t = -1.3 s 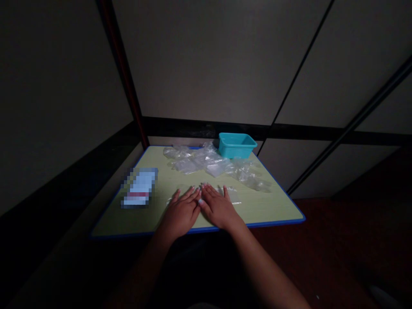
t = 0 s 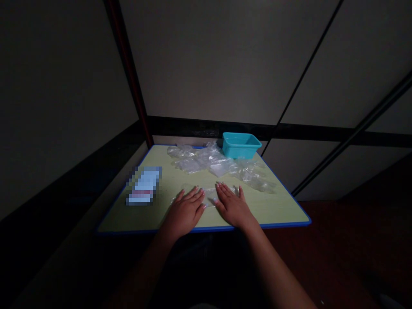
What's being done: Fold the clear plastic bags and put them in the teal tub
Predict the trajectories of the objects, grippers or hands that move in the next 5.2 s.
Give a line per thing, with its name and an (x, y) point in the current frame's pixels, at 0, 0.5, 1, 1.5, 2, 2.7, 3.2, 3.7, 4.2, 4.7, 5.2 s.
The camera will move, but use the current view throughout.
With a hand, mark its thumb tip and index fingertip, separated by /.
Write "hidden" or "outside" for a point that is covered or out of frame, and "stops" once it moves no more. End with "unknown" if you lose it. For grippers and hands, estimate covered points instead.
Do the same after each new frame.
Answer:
left hand: (204, 206)/(208, 195) (212, 198)/(213, 187) (229, 195)/(219, 184) (223, 197)/(213, 186) (212, 198)/(203, 186) (196, 195)/(183, 185) (220, 203)/(215, 189) (218, 202)/(210, 189) (203, 201)/(195, 188) (207, 206)/(206, 194) (207, 209)/(206, 194)

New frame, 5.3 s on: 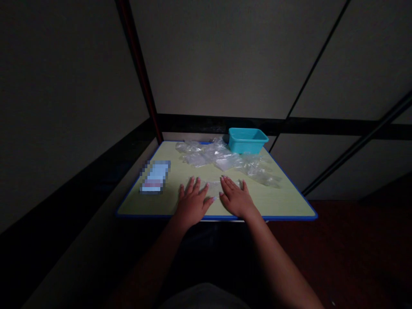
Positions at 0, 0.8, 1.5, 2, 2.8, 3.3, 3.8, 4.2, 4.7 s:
left hand: (213, 198)/(209, 185) (195, 178)/(194, 174) (195, 180)/(195, 179) (190, 180)/(192, 180) (180, 184)/(190, 178) (179, 185)/(186, 175) (208, 182)/(204, 171) (208, 190)/(206, 179) (211, 189)/(207, 179)

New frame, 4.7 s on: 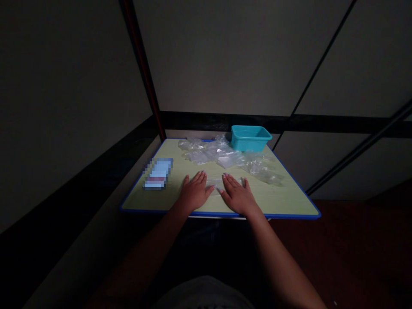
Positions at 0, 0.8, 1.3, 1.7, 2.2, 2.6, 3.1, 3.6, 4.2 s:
left hand: (213, 186)/(209, 176) (201, 188)/(195, 176) (197, 187)/(188, 176) (197, 187)/(187, 175) (219, 185)/(212, 173) (221, 189)/(214, 174) (205, 187)/(201, 174) (197, 188)/(195, 175) (204, 187)/(202, 173)

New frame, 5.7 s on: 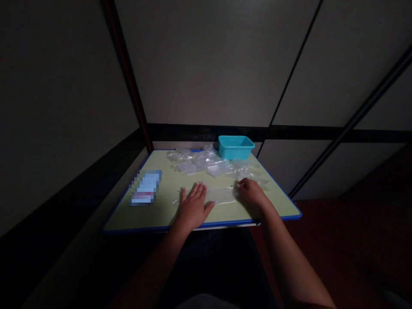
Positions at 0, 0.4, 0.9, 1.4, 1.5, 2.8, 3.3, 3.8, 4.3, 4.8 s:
right hand: (238, 186)/(239, 184) (229, 186)/(233, 185) (229, 187)/(233, 188) (232, 186)/(234, 192) (232, 186)/(234, 192) (233, 188)/(235, 193) (232, 186)/(236, 191) (228, 178)/(231, 184) (215, 174)/(215, 178) (212, 171)/(212, 174)

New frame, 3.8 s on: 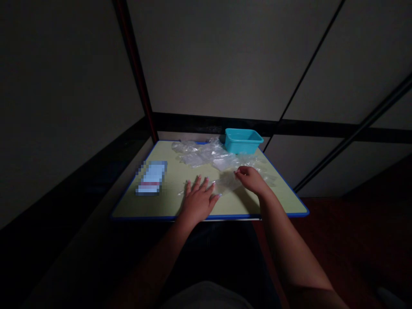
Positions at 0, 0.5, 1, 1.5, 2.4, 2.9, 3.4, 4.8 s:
clear plastic bag: (219, 185) (216, 184) (215, 185) (218, 186) (213, 187) (202, 189) (198, 188) (208, 188)
left hand: (219, 196)/(215, 185) (219, 196)/(218, 185) (221, 199)/(218, 186) (221, 200)/(220, 193) (209, 191)/(212, 188) (194, 196)/(197, 185) (194, 195)/(195, 191) (200, 197)/(203, 182)
right hand: (235, 172)/(238, 178) (222, 167)/(221, 171) (220, 164)/(219, 168) (228, 168)/(227, 171) (221, 172)/(220, 175) (212, 180)/(213, 180) (205, 185)/(206, 184) (221, 184)/(219, 180)

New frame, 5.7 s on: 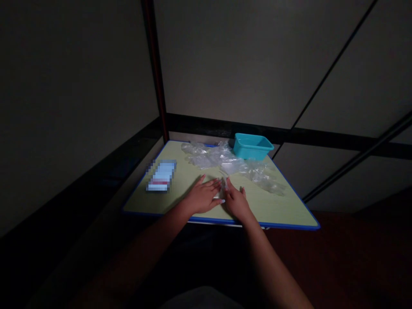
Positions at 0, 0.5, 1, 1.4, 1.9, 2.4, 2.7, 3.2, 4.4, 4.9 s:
clear plastic bag: (220, 187) (215, 186) (212, 188) (208, 192) (206, 191) (206, 192) (207, 191) (204, 192) (201, 190) (199, 190)
left hand: (223, 201)/(225, 188) (220, 199)/(222, 192) (211, 199)/(214, 191) (200, 202)/(205, 192) (197, 188)/(202, 179) (197, 196)/(204, 191) (197, 197)/(204, 192) (197, 197)/(204, 192) (194, 201)/(198, 191) (194, 201)/(198, 191)
right hand: (226, 191)/(224, 177) (221, 192)/(218, 179) (221, 195)/(218, 179) (219, 195)/(216, 179) (219, 196)/(217, 180) (219, 195)/(217, 180) (219, 194)/(218, 178) (211, 199)/(209, 182) (213, 191)/(210, 177) (207, 193)/(204, 177)

